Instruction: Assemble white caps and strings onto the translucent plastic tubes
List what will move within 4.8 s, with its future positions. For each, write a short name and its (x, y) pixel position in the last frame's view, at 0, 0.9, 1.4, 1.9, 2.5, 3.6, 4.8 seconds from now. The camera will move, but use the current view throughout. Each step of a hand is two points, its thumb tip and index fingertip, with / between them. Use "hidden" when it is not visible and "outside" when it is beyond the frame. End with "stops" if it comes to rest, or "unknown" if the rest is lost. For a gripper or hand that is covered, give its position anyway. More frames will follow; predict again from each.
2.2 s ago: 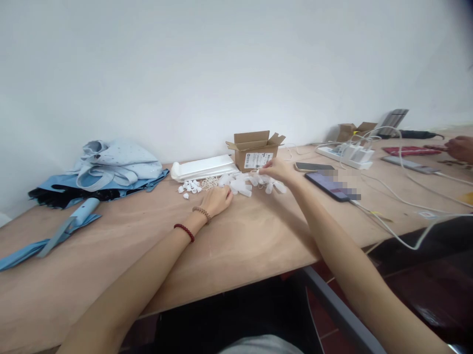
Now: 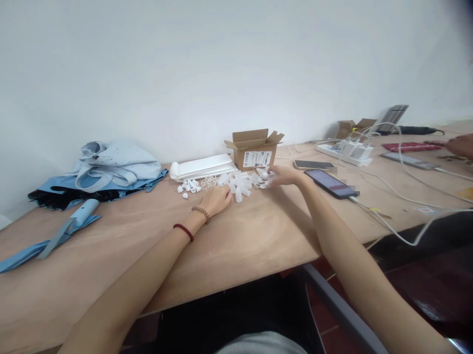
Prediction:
bunch of translucent plastic tubes: (263, 176) (271, 168) (274, 165) (236, 179) (222, 197) (226, 190) (223, 193)
left hand: (229, 193)/(227, 195) (258, 173)/(260, 175) unknown
right hand: (274, 185)/(269, 176) (274, 174)/(274, 168) (274, 171)/(275, 164) (236, 181)/(239, 176) (218, 208)/(220, 189) (220, 201)/(223, 195) (221, 202)/(221, 194)

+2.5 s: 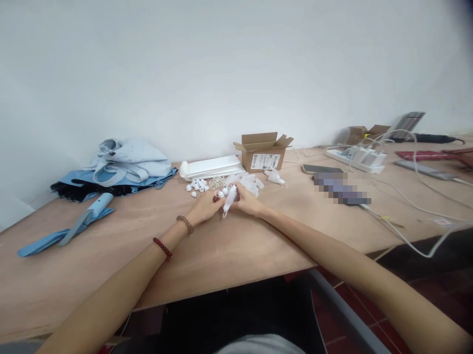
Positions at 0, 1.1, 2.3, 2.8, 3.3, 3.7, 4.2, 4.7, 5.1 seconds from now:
left hand: (226, 198)/(220, 204) (219, 197)/(212, 205) (223, 194)/(221, 200) (226, 197)/(226, 200) (220, 190)/(219, 193) (217, 192)/(216, 198) (213, 183)/(213, 189) (221, 191)/(218, 196) (226, 196)/(227, 196)

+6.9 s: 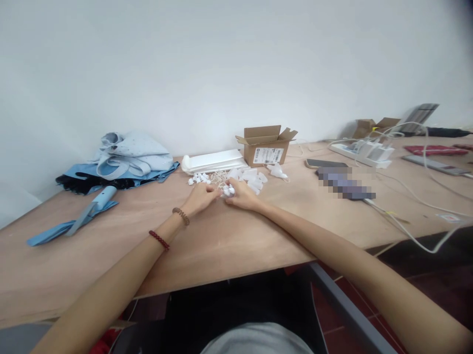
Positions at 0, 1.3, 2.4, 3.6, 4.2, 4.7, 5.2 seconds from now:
left hand: (222, 192)/(218, 201) (202, 178)/(205, 181) (217, 191)/(215, 199) (221, 187)/(212, 197) (221, 189)/(216, 197) (198, 171)/(201, 176) (223, 197)/(226, 191)

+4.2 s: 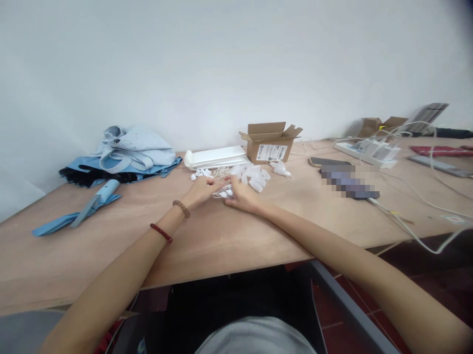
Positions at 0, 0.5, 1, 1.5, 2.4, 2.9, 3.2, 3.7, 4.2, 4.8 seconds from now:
bunch of translucent plastic tubes: (226, 192) (229, 187) stops
left hand: (224, 185)/(219, 193) (201, 166)/(204, 171) (226, 193)/(229, 188) (230, 192)/(223, 199) (226, 188)/(226, 198) (226, 190)/(223, 188) (227, 191)/(222, 193) (228, 189)/(221, 191) (226, 186)/(219, 194) (214, 175)/(214, 181)
right hand: (227, 201)/(225, 180) (229, 196)/(229, 177) stops

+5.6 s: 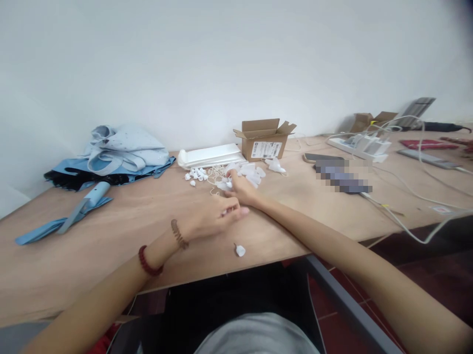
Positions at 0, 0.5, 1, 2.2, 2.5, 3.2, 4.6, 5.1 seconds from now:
handful of white caps: hidden (216, 196) (220, 192) (213, 192) (211, 192) (201, 188) hidden hidden
small white cap: (240, 251) (219, 191) hidden hidden hidden hidden hidden hidden
left hand: (247, 218)/(234, 225) (228, 180)/(223, 194) (230, 191)/(231, 184) (222, 184)/(217, 199) (224, 192)/(221, 192) (209, 176)/(210, 184) (215, 183)/(214, 193) (219, 181)/(212, 192)

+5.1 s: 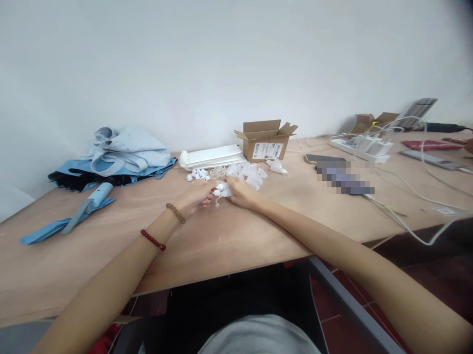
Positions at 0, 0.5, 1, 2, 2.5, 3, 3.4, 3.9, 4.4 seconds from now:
handful of white caps: hidden hidden hidden (192, 182) (197, 168) (198, 172) (195, 176) stops
left hand: (221, 181)/(215, 193) (226, 181)/(220, 187) (225, 182)/(218, 187) (197, 167)/(199, 175) (202, 167)/(198, 170) (200, 166)/(199, 170) (204, 178)/(190, 165) (215, 176)/(211, 165) (221, 193)/(220, 202)
right hand: (228, 193)/(222, 182) (229, 192)/(223, 181) (229, 192)/(224, 182) (229, 193)/(224, 182) (231, 193)/(224, 183) (231, 193)/(224, 183) (230, 194)/(224, 182) (234, 187)/(226, 178) (236, 180)/(228, 178)

